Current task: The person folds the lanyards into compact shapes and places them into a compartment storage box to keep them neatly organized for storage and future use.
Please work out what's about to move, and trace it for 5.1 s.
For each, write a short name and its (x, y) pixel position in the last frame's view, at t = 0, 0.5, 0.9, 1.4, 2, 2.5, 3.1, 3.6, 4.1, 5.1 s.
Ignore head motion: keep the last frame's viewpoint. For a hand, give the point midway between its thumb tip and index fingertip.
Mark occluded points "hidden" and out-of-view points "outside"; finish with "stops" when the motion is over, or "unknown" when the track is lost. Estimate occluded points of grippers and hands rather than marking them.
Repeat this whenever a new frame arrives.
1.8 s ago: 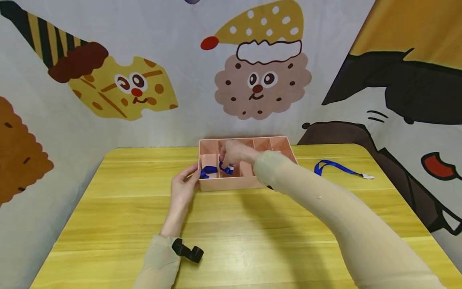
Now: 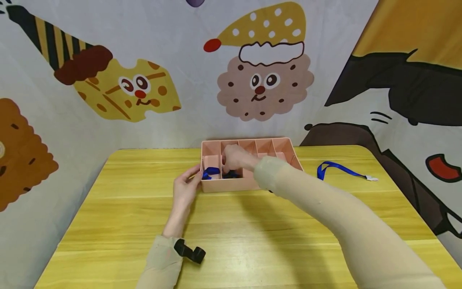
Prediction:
blue lanyard with white clip: (330, 167) (330, 167) (330, 167) (330, 167) (330, 167) (330, 167) (330, 167) (329, 186) (324, 190) (281, 205)
left hand: (202, 170) (203, 170) (201, 161) (230, 168) (282, 195) (310, 201) (334, 209) (326, 214) (317, 213) (245, 213)
right hand: (225, 170) (232, 157) (257, 156) (290, 164) (330, 164) (352, 168) (358, 174) (357, 183) (356, 187) (318, 216)

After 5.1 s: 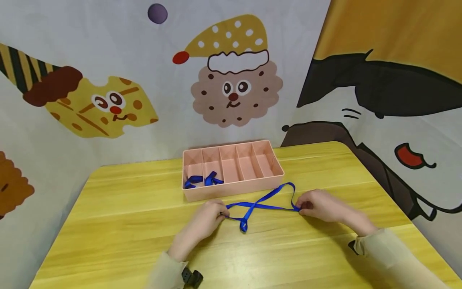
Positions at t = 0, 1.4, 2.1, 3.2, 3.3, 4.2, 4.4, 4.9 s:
blue lanyard with white clip: (260, 206) (228, 206) (216, 206) (212, 216) (213, 218) (222, 207) (222, 208) (218, 212)
left hand: (228, 217) (191, 216) (165, 209) (201, 219) (200, 220) (197, 211) (199, 215) (221, 213)
right hand: (300, 213) (276, 217) (280, 210) (269, 215) (270, 216) (273, 205) (271, 201) (270, 195)

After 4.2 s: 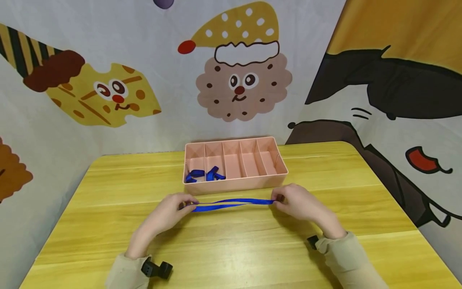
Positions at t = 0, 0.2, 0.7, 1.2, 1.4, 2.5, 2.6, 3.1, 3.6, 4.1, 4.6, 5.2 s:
blue lanyard with white clip: (224, 205) (224, 205) (220, 210) (232, 207) (235, 199) (234, 198) (234, 201) (231, 200) (231, 200) (231, 200) (238, 183) (242, 181)
left hand: (198, 206) (200, 211) (222, 210) (241, 211) (235, 210) (232, 201) (234, 202) (230, 200) (230, 199) (229, 198) (231, 187) (233, 187)
right hand: (276, 205) (275, 200) (273, 194) (284, 182) (291, 177) (270, 208) (266, 204) (237, 191) (235, 193) (239, 200) (255, 177) (257, 171)

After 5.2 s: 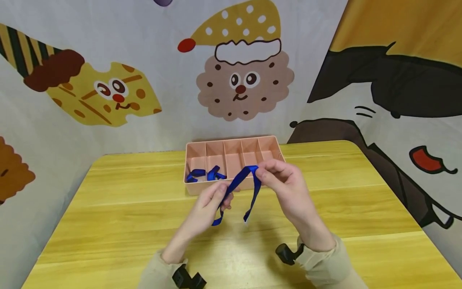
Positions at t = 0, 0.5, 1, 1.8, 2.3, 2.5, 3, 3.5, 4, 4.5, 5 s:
blue lanyard with white clip: (243, 181) (257, 168) (264, 164) (255, 190) (243, 190) (247, 187) (248, 194) (253, 192) (253, 197) (255, 195) (254, 191)
left hand: (233, 188) (238, 192) (231, 188) (240, 183) (240, 192) (246, 197) (249, 199) (257, 199) (260, 200) (264, 205) (259, 200)
right hand: (258, 173) (282, 157) (293, 151) (258, 177) (257, 178) (260, 176) (257, 178) (258, 173) (255, 173) (260, 164) (265, 158)

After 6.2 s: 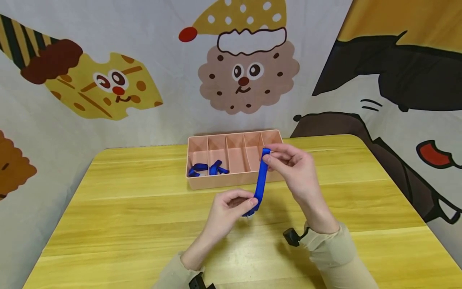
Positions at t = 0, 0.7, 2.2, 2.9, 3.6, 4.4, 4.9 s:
blue lanyard with white clip: (261, 183) (239, 185) (244, 196) (236, 186) (229, 192) (225, 192) (222, 192)
left hand: (258, 200) (239, 188) (246, 191) (234, 184) (226, 180) (223, 178) (221, 177)
right hand: (266, 153) (259, 157) (249, 173) (245, 173) (234, 181) (230, 185) (229, 186)

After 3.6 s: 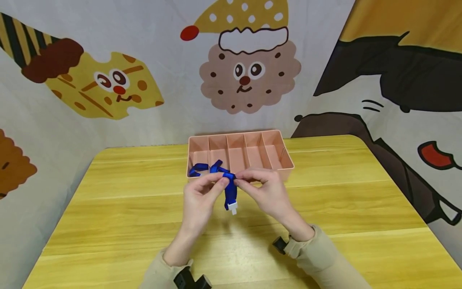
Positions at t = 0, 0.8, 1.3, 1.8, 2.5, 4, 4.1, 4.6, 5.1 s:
blue lanyard with white clip: (230, 191) (226, 191) (223, 191) (229, 193) (233, 186) (246, 180) stops
left hand: (227, 180) (225, 177) (223, 176) (226, 176) (230, 178) (244, 191) (244, 191) (245, 186) (243, 186)
right hand: (236, 181) (232, 184) (230, 185) (231, 186) (237, 181) (250, 171) stops

